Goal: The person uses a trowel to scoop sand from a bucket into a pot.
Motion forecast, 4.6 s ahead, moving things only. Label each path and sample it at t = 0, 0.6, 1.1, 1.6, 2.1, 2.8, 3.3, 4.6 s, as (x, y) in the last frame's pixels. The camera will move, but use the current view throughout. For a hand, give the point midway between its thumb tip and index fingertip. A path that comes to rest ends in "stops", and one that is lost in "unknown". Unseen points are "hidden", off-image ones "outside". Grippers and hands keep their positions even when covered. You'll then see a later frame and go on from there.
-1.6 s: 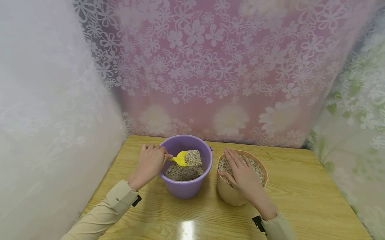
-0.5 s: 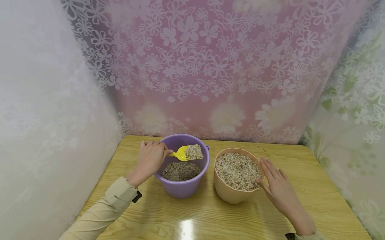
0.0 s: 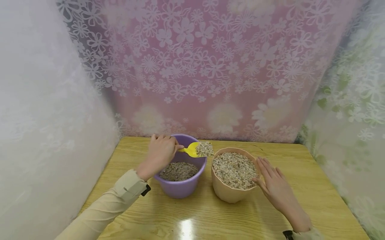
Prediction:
yellow trowel with blue handle: (189, 150) (219, 156) (227, 159) (232, 160) (233, 160) (227, 163) (218, 160) hidden
left hand: (184, 147) (213, 151) (222, 154) (229, 157) (232, 156) (226, 158) (219, 152) unknown

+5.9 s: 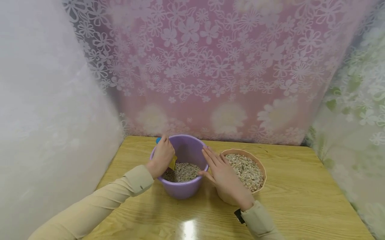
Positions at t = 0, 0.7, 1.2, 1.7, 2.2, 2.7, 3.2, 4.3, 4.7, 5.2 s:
yellow trowel with blue handle: (173, 160) (178, 161) (184, 163) (184, 167) (183, 171) (182, 167) (182, 164) (173, 160) stops
left hand: (170, 150) (176, 151) (184, 153) (186, 155) (182, 164) (181, 162) (179, 160) (169, 159) stops

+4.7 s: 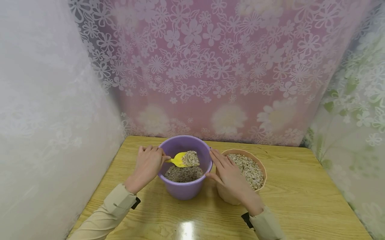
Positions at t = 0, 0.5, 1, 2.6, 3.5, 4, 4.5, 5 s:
yellow trowel with blue handle: (175, 160) (175, 159) (176, 157) hidden (233, 152) (229, 149) (222, 149) (216, 154)
right hand: (213, 162) (248, 164) (261, 168) stops

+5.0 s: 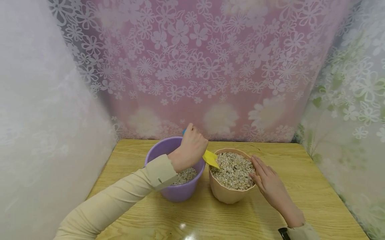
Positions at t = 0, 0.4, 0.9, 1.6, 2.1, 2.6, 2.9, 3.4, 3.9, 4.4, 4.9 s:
yellow trowel with blue handle: (206, 155) (203, 150) (186, 154) (165, 158) (171, 163) (174, 165) (176, 166) (175, 173) (177, 170) (176, 165) (173, 165)
right hand: (253, 166) (253, 166) (251, 164) (201, 162) (200, 163) stops

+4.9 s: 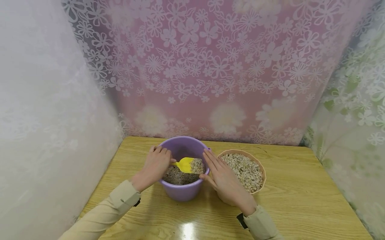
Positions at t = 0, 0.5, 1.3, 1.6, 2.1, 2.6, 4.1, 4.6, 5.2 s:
yellow trowel with blue handle: (180, 164) (174, 161) (173, 161) (172, 160) (178, 155) (196, 153) (230, 164) (223, 163) (217, 150)
left hand: (175, 159) (170, 158) (168, 158) (167, 157) (173, 152) (192, 149) (231, 157) (227, 156) (216, 140)

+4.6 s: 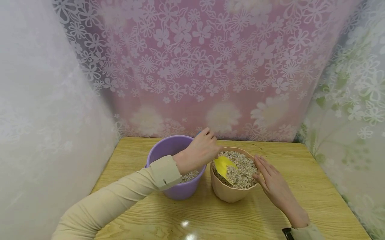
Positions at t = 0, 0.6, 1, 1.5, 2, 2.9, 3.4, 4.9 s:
yellow trowel with blue handle: (218, 161) (212, 149) (200, 138) (178, 147) (166, 154) (170, 167) (180, 162) (177, 162)
left hand: (221, 153) (210, 139) (197, 133) (175, 143) (166, 149) (169, 156) (179, 154) (175, 158)
right hand: (257, 166) (257, 166) (257, 166) (242, 162) (209, 161) (202, 162) stops

